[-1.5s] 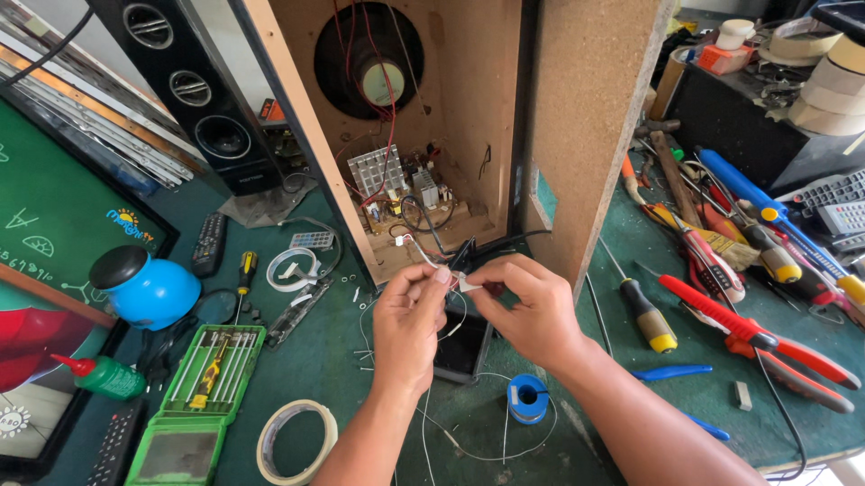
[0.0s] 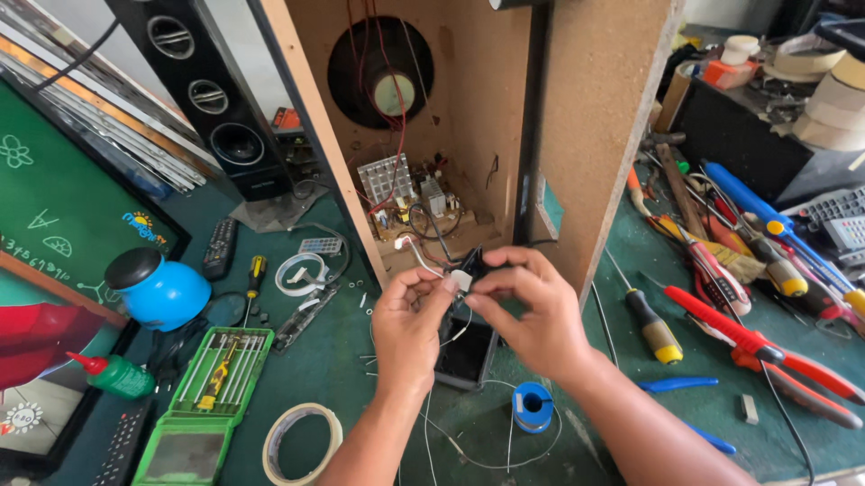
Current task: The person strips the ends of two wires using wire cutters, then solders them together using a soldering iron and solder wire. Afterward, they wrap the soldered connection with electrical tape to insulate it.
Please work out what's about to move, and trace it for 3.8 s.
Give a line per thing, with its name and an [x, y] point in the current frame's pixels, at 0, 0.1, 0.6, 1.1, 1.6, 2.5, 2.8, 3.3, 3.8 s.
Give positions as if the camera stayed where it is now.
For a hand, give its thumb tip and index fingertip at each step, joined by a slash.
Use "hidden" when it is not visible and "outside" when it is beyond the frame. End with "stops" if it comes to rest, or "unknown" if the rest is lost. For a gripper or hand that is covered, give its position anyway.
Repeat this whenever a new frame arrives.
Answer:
thin white wire with plug connector: [441, 275] [444, 277] [456, 278] [457, 271] [469, 283] [450, 282] [451, 279] [464, 281] [471, 288]
small piece of masking tape: [461, 279] [465, 278] [468, 281] [472, 273] [473, 285] [467, 298] [464, 298] [476, 289] hidden
left hand: [455, 285]/[442, 280] [460, 287]/[446, 281] [466, 292]/[460, 286] [463, 294]/[464, 292] [473, 296]/[465, 292] [458, 293]/[454, 291] [462, 291]/[459, 288] [471, 293]/[470, 287] [481, 301]/[469, 289]
right hand: [476, 304]/[481, 291] [474, 306]/[474, 294] [482, 293]/[477, 285] [477, 299]/[478, 291] [481, 299]/[476, 293] [478, 327]/[476, 298] [469, 311]/[464, 303] [490, 296]/[489, 298] [488, 293]/[500, 272]

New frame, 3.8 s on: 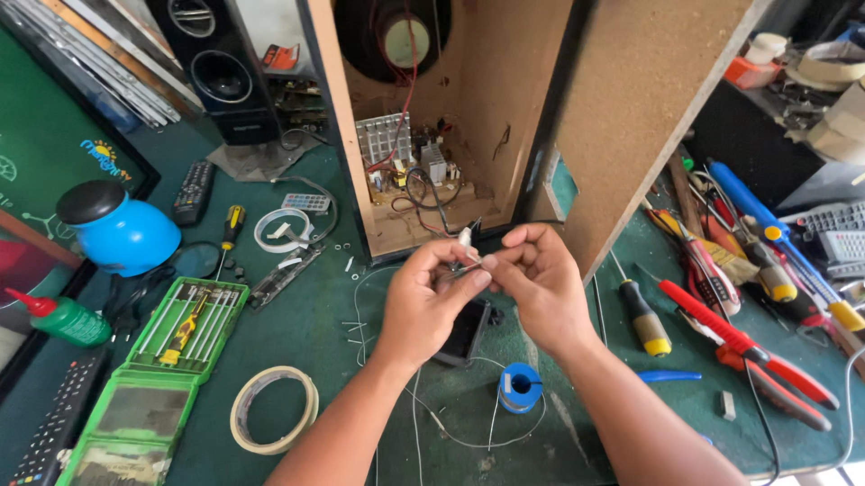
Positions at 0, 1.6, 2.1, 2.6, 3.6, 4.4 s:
thin white wire with plug connector: [474, 259] [465, 251] [398, 419] [412, 394] [458, 248] [427, 240]
left hand: [484, 274]/[473, 260] [470, 263]/[463, 263] unknown
right hand: [490, 266]/[505, 245] [479, 274]/[476, 270] [552, 296]/[536, 305] [479, 267]/[496, 285] [477, 272]/[478, 264] [470, 276]/[474, 268]

